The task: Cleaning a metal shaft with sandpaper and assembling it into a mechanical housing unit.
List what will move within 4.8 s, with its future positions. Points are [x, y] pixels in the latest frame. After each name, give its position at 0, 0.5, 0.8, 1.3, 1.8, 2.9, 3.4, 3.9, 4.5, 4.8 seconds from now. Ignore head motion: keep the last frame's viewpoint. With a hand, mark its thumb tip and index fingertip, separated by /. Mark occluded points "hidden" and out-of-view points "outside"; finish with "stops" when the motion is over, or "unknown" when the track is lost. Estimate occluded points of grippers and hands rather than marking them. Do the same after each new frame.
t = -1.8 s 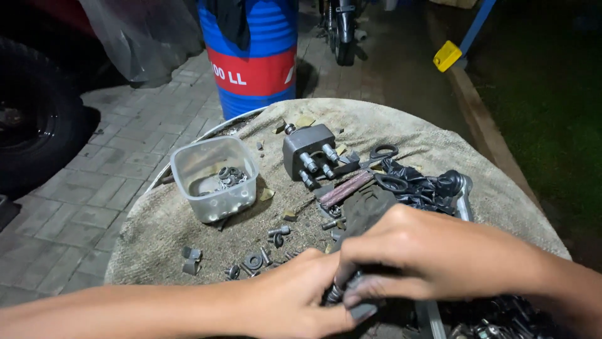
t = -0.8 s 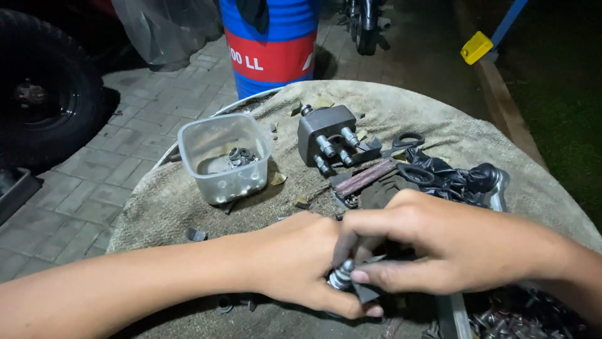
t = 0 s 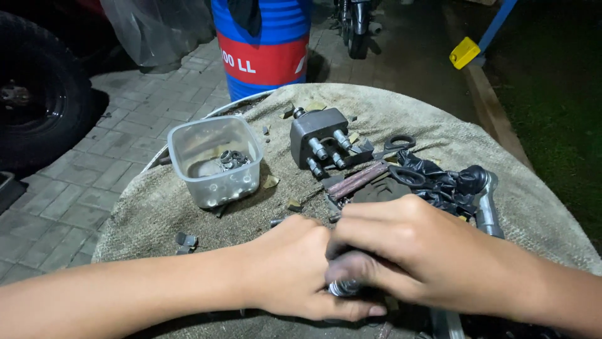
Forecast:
metal shaft with round flange: [342, 288] [337, 279] [335, 281] [334, 277] [334, 279] [332, 284] [333, 281] [331, 288] [330, 298] [335, 286]
dark gray sandpaper piece: [350, 268] [357, 274] [358, 276] [354, 267] hidden hidden hidden hidden [344, 293] [346, 282]
left hand: [372, 306]/[366, 273] [362, 297]/[346, 272] [368, 296]/[361, 275] [370, 296]/[346, 277] [368, 302]/[362, 276] [367, 309]/[331, 278] [359, 309]/[342, 277] [353, 307]/[343, 281] [356, 307]/[349, 280] [358, 315]/[334, 281]
right hand: [334, 277]/[350, 262] [342, 280]/[347, 266] [347, 270]/[363, 269] [353, 261]/[374, 261] [359, 258]/[369, 266] [345, 280]/[365, 276] [341, 274]/[364, 268] [341, 303]/[335, 273] [344, 295]/[330, 287] [348, 283]/[367, 286]

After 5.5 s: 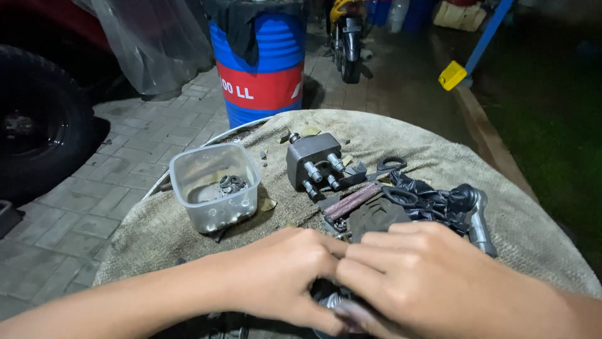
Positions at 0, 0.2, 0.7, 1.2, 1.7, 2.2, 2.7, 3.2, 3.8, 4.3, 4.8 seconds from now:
dark gray sandpaper piece: hidden hidden hidden hidden [357, 303] [347, 298] [320, 301] [340, 322] [340, 322] [345, 324] [352, 326]
left hand: [345, 330]/[349, 300] [349, 324]/[344, 305] [340, 329]/[345, 300] [351, 332]/[364, 301] [351, 328]/[367, 284] [341, 326]/[344, 293] [344, 331]/[363, 287] outside/[345, 297] [341, 336]/[324, 305] [332, 328]/[337, 305] [343, 337]/[330, 293]
right hand: [334, 308]/[357, 290] [358, 323]/[350, 295] [340, 318]/[360, 288] [334, 322]/[344, 289] [328, 323]/[315, 279] [342, 301]/[310, 278] [329, 314]/[304, 285] [348, 329]/[347, 318] [361, 307]/[347, 308] [353, 299]/[358, 305] [344, 329]/[350, 324]

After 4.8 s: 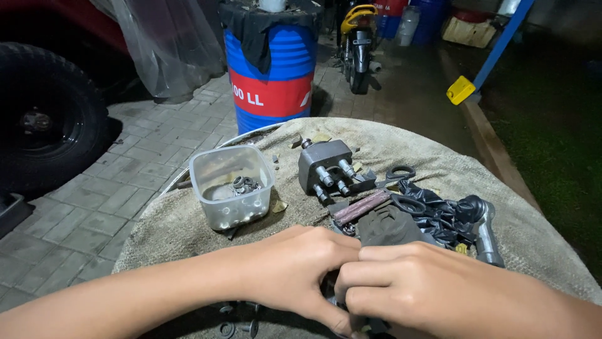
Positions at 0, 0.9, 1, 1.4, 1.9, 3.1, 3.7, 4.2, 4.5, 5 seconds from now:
left hand: [353, 334]/[340, 292] [353, 333]/[355, 291] [351, 333]/[353, 291] [351, 331]/[355, 291] [351, 329]/[355, 292] [360, 333]/[360, 295] [353, 336]/[384, 291] [352, 332]/[371, 291] [353, 330]/[361, 293] [353, 329]/[357, 294]
right hand: [354, 325]/[360, 321] [351, 328]/[364, 323] [353, 322]/[367, 320] [355, 308]/[373, 313] [356, 309]/[373, 312] [359, 334]/[379, 328] [365, 311]/[373, 319] [359, 315]/[370, 322] [354, 318]/[375, 323] [358, 324]/[377, 325]

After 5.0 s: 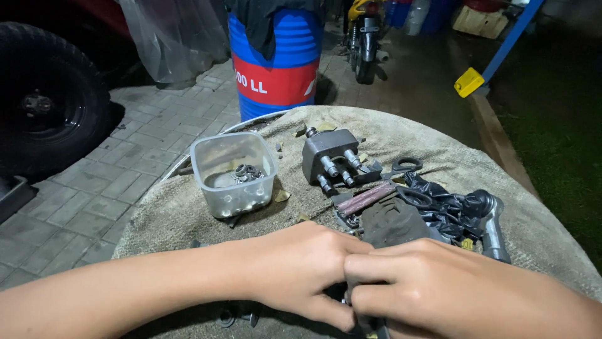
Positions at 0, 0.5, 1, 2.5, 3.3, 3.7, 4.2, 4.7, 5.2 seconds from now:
metal shaft with round flange: [345, 300] [343, 298] [342, 299] [360, 279] [350, 281] [347, 291] [339, 287] [346, 280] [338, 287]
dark gray sandpaper piece: [373, 326] [375, 326] [368, 323] [387, 220] [372, 232] [367, 250] [360, 251] [374, 246] [370, 253]
left hand: [356, 322]/[360, 286] [355, 322]/[337, 292] [347, 324]/[349, 284] [377, 292]/[343, 280] [379, 271]/[390, 257] [371, 277]/[338, 280] [364, 287]/[372, 268] [365, 293]/[371, 280] [367, 281]/[357, 260]
right hand: [361, 317]/[381, 319] [377, 313]/[376, 310] [391, 310]/[369, 312] [383, 206]/[382, 187] [370, 243]/[355, 225] [369, 246]/[361, 247] [370, 253]/[359, 256] [381, 246]/[370, 239] [370, 263]/[373, 257]

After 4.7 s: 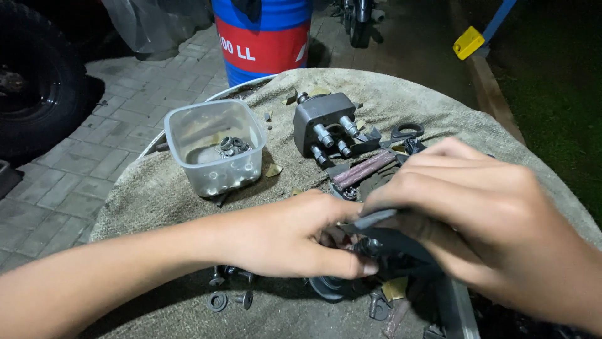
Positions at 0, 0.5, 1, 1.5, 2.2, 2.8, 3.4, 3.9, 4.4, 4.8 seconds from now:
metal shaft with round flange: [346, 259] [338, 266] [335, 268] [333, 269] [341, 268] [343, 270] stops
dark gray sandpaper piece: [378, 223] [374, 231] [373, 239] [375, 234] [372, 218] [374, 231] [365, 228] [358, 226] [364, 236] [372, 230]
left hand: [367, 273]/[373, 258] [369, 259]/[357, 236] [357, 259]/[356, 246] [355, 258]/[353, 248] [373, 262]/[341, 236] [372, 268]/[331, 247] [373, 266]/[326, 244] [364, 259]/[317, 239] [354, 267]/[349, 256] [352, 265]/[343, 255]
right hand: [386, 224]/[373, 215] [374, 243]/[376, 236] [378, 244]/[377, 235] [379, 245]/[383, 234] [375, 239]/[378, 220] [386, 249]/[370, 227] [378, 246]/[371, 227] [378, 250]/[363, 223] [377, 254]/[361, 234] [379, 246]/[376, 224]

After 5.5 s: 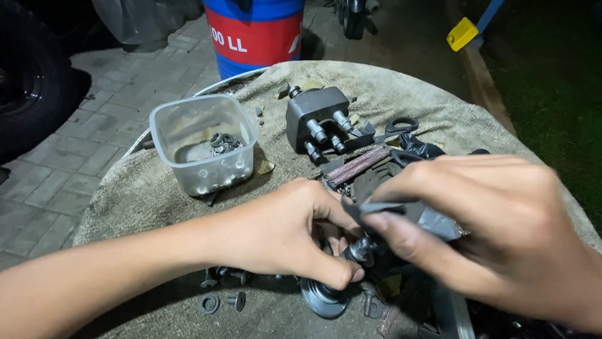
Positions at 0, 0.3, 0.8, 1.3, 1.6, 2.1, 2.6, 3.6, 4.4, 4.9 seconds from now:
metal shaft with round flange: [342, 267] [342, 270] [341, 272] [341, 274] [343, 279] [343, 274] [342, 270] [337, 289] [335, 298] [335, 300]
dark gray sandpaper piece: [374, 209] [362, 220] [363, 221] [364, 222] [365, 227] [366, 226] [393, 231] [356, 245] [355, 268] [363, 280]
left hand: [357, 277]/[336, 267] [349, 275]/[348, 265] [350, 280]/[348, 270] [349, 280]/[347, 271] [361, 291]/[340, 271] [372, 292]/[329, 255] [375, 286]/[365, 263] [370, 296]/[316, 265] [365, 300]/[327, 280] [350, 294]/[361, 287]
right hand: [378, 224]/[380, 209] [367, 238]/[369, 233] [362, 236]/[396, 252] [364, 242]/[399, 252] [363, 244]/[401, 257] [370, 244]/[405, 258] [371, 237]/[374, 235] [371, 262]/[355, 241] [372, 272]/[349, 252] [382, 290]/[355, 285]

